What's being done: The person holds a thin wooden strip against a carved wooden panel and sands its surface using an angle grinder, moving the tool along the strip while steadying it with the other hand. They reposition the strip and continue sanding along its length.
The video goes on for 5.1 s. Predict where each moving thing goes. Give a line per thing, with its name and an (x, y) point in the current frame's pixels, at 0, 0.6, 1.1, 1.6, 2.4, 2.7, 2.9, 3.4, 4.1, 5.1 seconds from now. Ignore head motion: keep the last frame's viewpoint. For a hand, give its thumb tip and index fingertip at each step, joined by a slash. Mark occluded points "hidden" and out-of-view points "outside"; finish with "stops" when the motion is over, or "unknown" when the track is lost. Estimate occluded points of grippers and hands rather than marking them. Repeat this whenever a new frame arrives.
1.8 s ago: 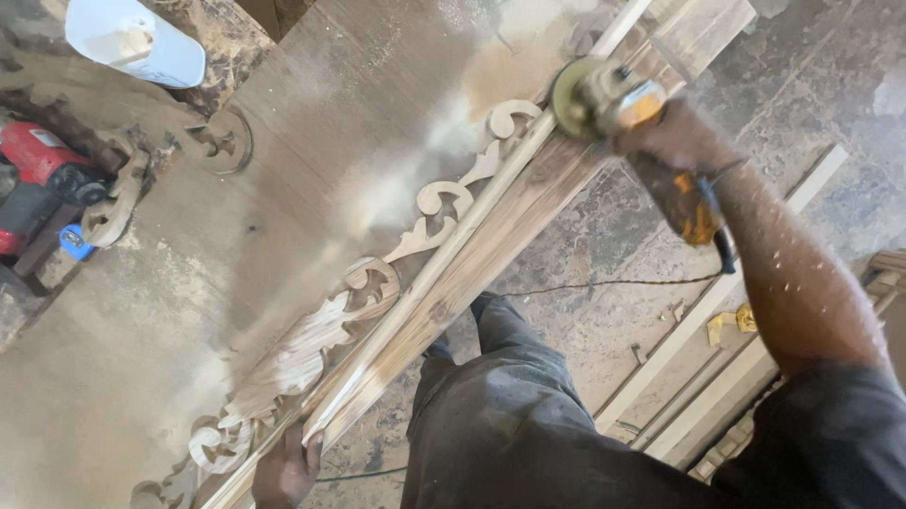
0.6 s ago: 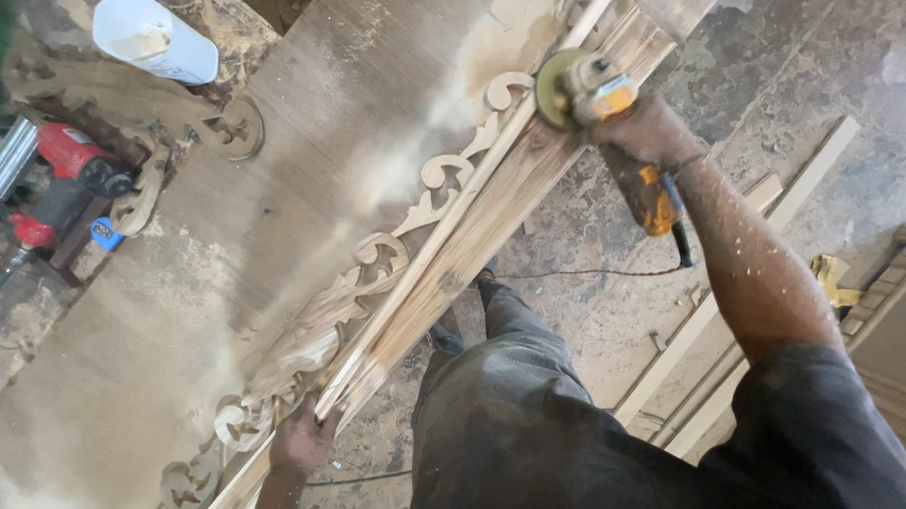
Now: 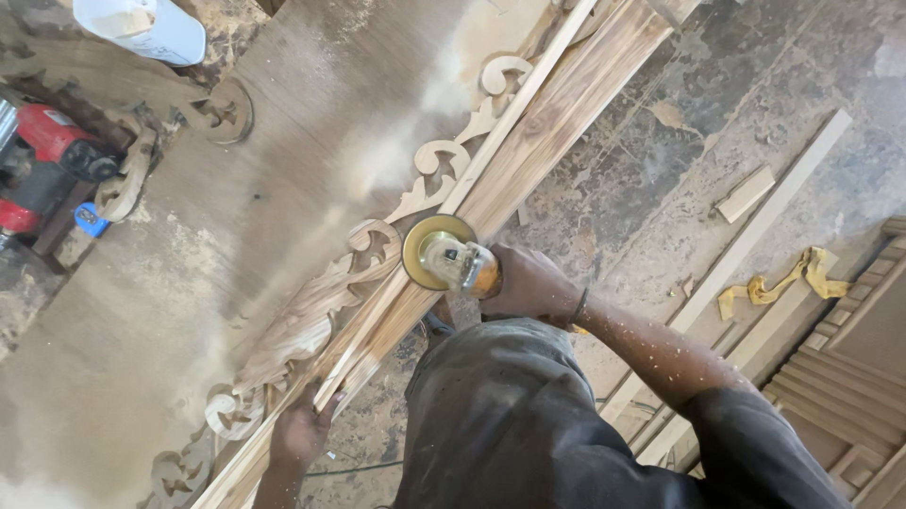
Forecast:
orange angle grinder: (478, 271) (598, 128) (569, 136) (537, 183) (584, 125) (466, 275) (481, 269) (445, 326) (486, 271) (574, 201)
thin wooden strip: (456, 201) (459, 191) (451, 206) (443, 203) (463, 192) (456, 200) (457, 192) (436, 228) (466, 184) (460, 201)
left hand: (339, 396)/(316, 378) (342, 397)/(320, 402) (332, 411)/(321, 412) (329, 409)/(313, 401) (332, 401)/(322, 377) (341, 385)/(328, 375) (343, 375)/(334, 354) (353, 364)/(347, 352) (346, 372)/(336, 361) (347, 378)/(329, 359)
right hand: (484, 304)/(486, 265) (580, 145)/(589, 126) (562, 165)/(573, 148) (530, 217)/(537, 194) (568, 149)/(576, 129) (475, 309)/(481, 261) (481, 305)/(488, 264) (445, 360)/(453, 319) (479, 307)/(492, 272) (555, 229)/(564, 206)

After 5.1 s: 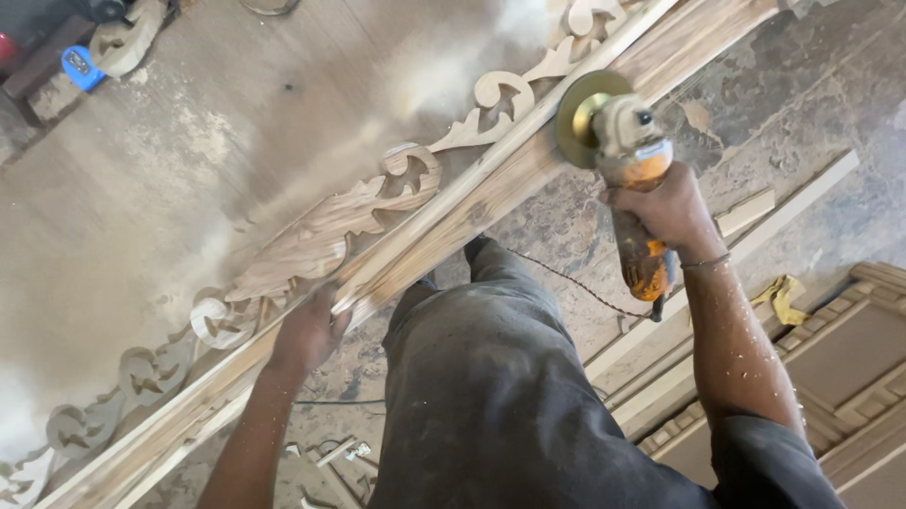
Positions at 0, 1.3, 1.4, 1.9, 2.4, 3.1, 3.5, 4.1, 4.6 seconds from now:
orange angle grinder: (634, 173) (503, 225) (495, 228) (766, 32) (489, 234) (688, 155) (539, 216) (734, 72) (609, 140)
thin wooden strip: (503, 150) (513, 152) (509, 152) (513, 148) (501, 155) (503, 146) (527, 125) (488, 169) (489, 174)
left hand: (348, 310)/(332, 287) (351, 305)/(333, 286) (349, 307)/(335, 284) (345, 310)/(330, 293) (351, 300)/(335, 289) (357, 287)/(342, 273) (324, 326)/(309, 313) (315, 340)/(299, 330) (313, 343)/(296, 332)
right hand: (608, 197)/(621, 176) (505, 262)/(518, 226) (498, 264)/(513, 223) (728, 33)/(750, 27) (488, 268)/(504, 233) (657, 150)/(674, 129) (528, 251)/(542, 217) (699, 79)/(710, 66) (595, 173)/(610, 156)

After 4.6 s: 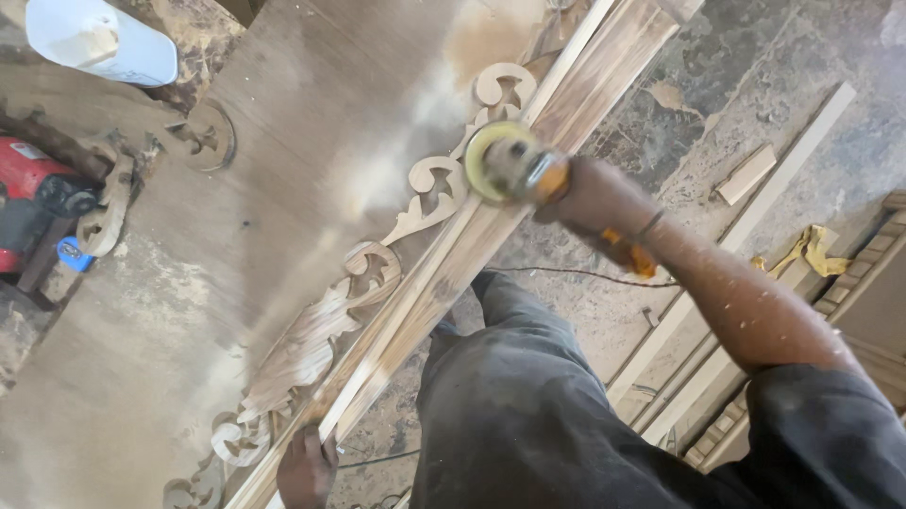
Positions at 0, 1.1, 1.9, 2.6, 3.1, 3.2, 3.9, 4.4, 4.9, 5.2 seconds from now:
orange angle grinder: (549, 184) (514, 252) (538, 258) (538, 246) (436, 349) (461, 310) (476, 302) (630, 95) (645, 210) (637, 245)
thin wooden strip: (460, 223) (432, 249) (428, 250) (434, 242) (430, 239) (439, 222) (448, 202) (448, 198) (479, 167) (498, 144)
left hand: (331, 430)/(313, 424) (341, 411)/(326, 401) (353, 394)/(328, 381) (357, 387)/(337, 365) (350, 392)/(340, 367) (350, 392)/(337, 365) (346, 397)/(324, 364) (344, 405)/(319, 369) (367, 371)/(344, 355) (394, 326)/(372, 317)
right hand: (544, 220)/(557, 196) (497, 283)/(509, 257) (509, 272)/(524, 249) (516, 268)/(531, 242) (443, 381)/(441, 338) (459, 348)/(463, 309) (477, 335)/(478, 290) (594, 108)/(606, 80) (635, 212)/(637, 186) (623, 249)/(625, 223)

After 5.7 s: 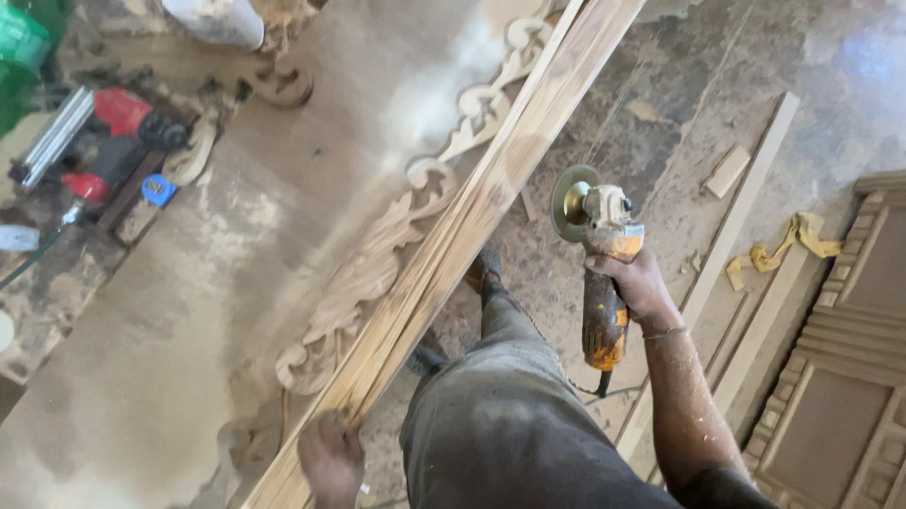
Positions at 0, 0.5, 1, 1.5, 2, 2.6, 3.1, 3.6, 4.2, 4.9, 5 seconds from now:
orange angle grinder: (606, 266) (540, 301) (495, 282) (519, 214) (531, 210) (463, 316) (569, 189) (480, 288) (456, 320) (551, 173) (502, 236)
thin wooden strip: (470, 195) (451, 251) (465, 214) (447, 252) (467, 213) (455, 244) (449, 262) (465, 227) (440, 248) (441, 240) (430, 263)
left hand: (353, 420)/(335, 409) (375, 411)/(354, 400) (358, 423)/(346, 410) (357, 426)/(341, 414) (365, 411)/(346, 398) (364, 426)/(352, 407) (362, 428)/(346, 405) (364, 423)/(347, 413) (361, 421)/(345, 415) (353, 425)/(332, 414) (350, 425)/(332, 412)
right hand: (592, 264)/(595, 243) (523, 323)/(533, 302) (493, 315)/(498, 286) (518, 244)/(526, 229) (517, 234)/(523, 211) (467, 351)/(470, 313) (541, 208)/(543, 179) (482, 324)/(484, 293) (466, 351)/(462, 313) (533, 189)/(542, 169) (500, 268)/(502, 242)

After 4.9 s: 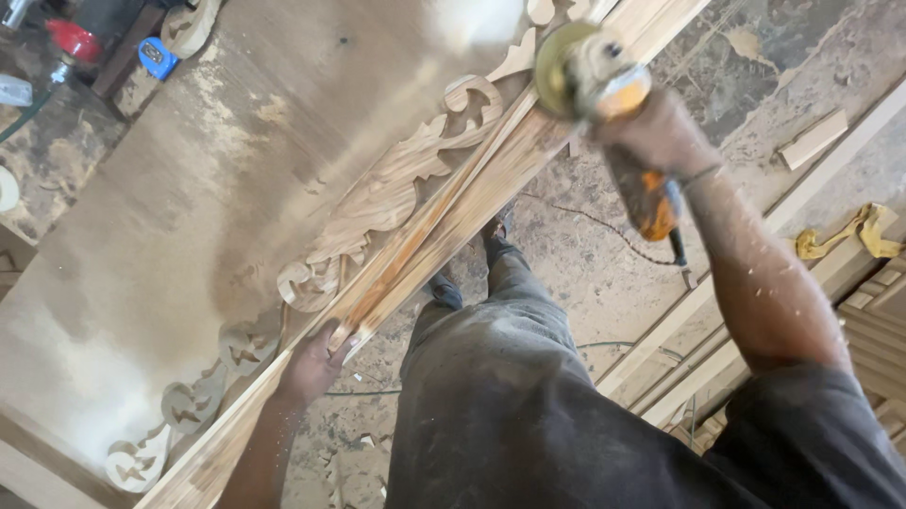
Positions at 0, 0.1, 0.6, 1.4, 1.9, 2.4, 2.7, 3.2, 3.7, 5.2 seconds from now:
orange angle grinder: (623, 116) (544, 184) (627, 106) (589, 145) outside (630, 200) (516, 249) (540, 207) (484, 255) (596, 160)
thin wooden strip: (474, 167) (457, 190) (485, 167) (480, 191) (508, 142) (484, 165) (489, 162) (456, 199) (475, 171) (473, 181)
left hand: (353, 340)/(335, 323) (350, 340)/(334, 323) (350, 349)/(338, 330) (343, 379)/(331, 359) (352, 348)/(329, 337) (358, 325)/(334, 306) (368, 323)/(347, 315) (368, 325)/(344, 300) (365, 325)/(343, 301) (374, 318)/(348, 314)
right hand: (595, 133)/(612, 108) (533, 221)/(542, 190) (607, 136)/(621, 112) (588, 185)/(591, 150) outside (603, 225)/(613, 202) (504, 288)/(518, 253) (530, 240)/(546, 216) (477, 293)/(490, 252) (570, 185)/(578, 151)

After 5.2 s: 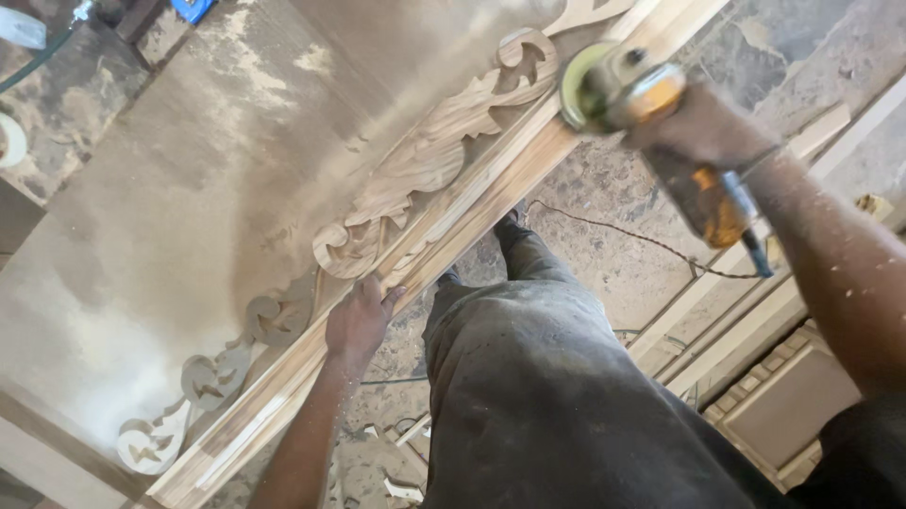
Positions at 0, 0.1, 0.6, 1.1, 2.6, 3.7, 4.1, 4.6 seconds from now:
orange angle grinder: (655, 120) (570, 177) (760, 33) (545, 200) (557, 194) (620, 131) (575, 168) (656, 95)
thin wooden strip: (510, 150) (480, 186) (520, 135) (530, 122) (531, 104) (495, 136) (474, 157) (514, 105)
left hand: (403, 291)/(374, 288) (401, 292)/(371, 285) (390, 301)/(361, 297) (396, 296)/(367, 274) (398, 286)/(381, 265) (390, 291)/(363, 272) stops
right hand: (628, 145)/(632, 112) (565, 221)/(575, 192) (723, 49)/(743, 29) (540, 235)/(554, 195) (551, 226)/(556, 192) (605, 165)/(617, 142) (562, 206)/(576, 159) (633, 120)/(643, 96)

